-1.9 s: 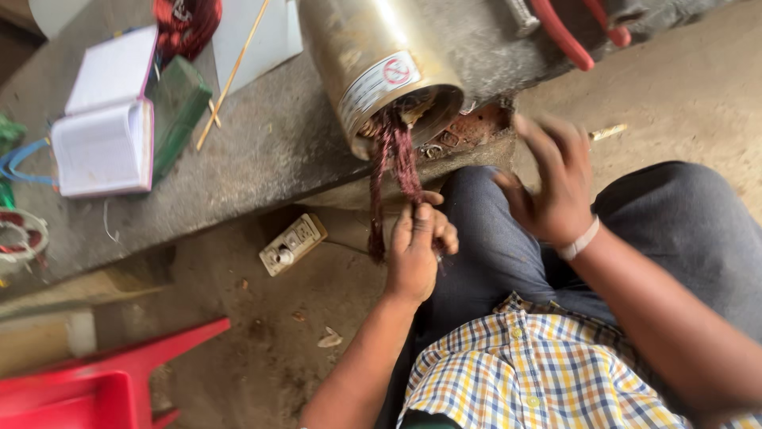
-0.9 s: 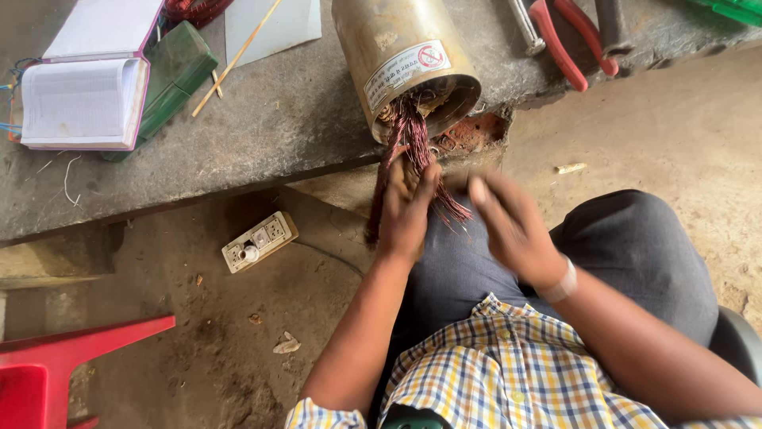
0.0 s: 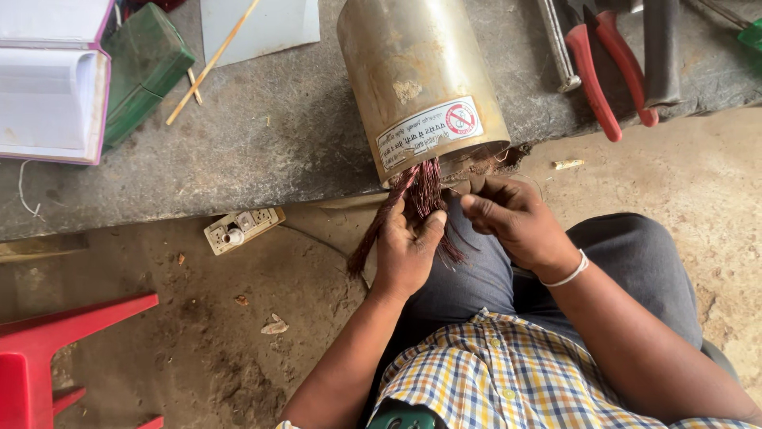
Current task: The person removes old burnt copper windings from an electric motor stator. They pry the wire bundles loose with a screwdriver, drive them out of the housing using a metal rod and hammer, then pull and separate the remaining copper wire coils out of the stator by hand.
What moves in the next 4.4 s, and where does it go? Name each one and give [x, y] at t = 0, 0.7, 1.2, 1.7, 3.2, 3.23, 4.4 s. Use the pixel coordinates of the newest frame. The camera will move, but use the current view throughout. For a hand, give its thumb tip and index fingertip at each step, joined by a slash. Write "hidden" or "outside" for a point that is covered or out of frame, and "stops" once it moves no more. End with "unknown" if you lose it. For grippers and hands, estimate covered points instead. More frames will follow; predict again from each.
left hand: [440, 213]/[427, 183] [443, 216]/[426, 187] [442, 223]/[421, 189] [447, 223]/[427, 192] [445, 220]/[432, 197] [444, 220]/[431, 198] [437, 222]/[419, 189]
right hand: [466, 201]/[457, 201] [463, 196]/[448, 195] [449, 211]/[444, 214] [453, 210]/[449, 212] [438, 213]/[435, 213] [438, 211]/[435, 211] [452, 208]/[444, 206]

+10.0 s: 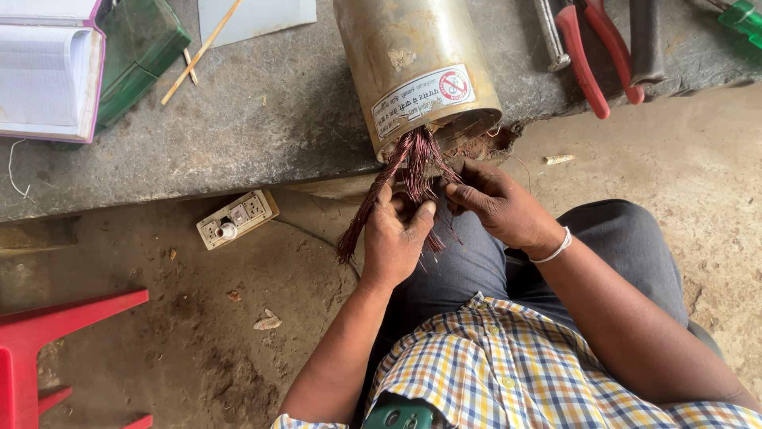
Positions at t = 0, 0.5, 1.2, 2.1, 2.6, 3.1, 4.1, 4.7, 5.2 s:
right hand: [447, 189]/[445, 193] [440, 202]/[442, 203] [437, 189]/[436, 197] [444, 193]/[437, 187] [438, 193]/[429, 192] [438, 194]/[425, 183] [435, 194]/[426, 190] [438, 195]/[423, 179] [444, 187]/[435, 183]

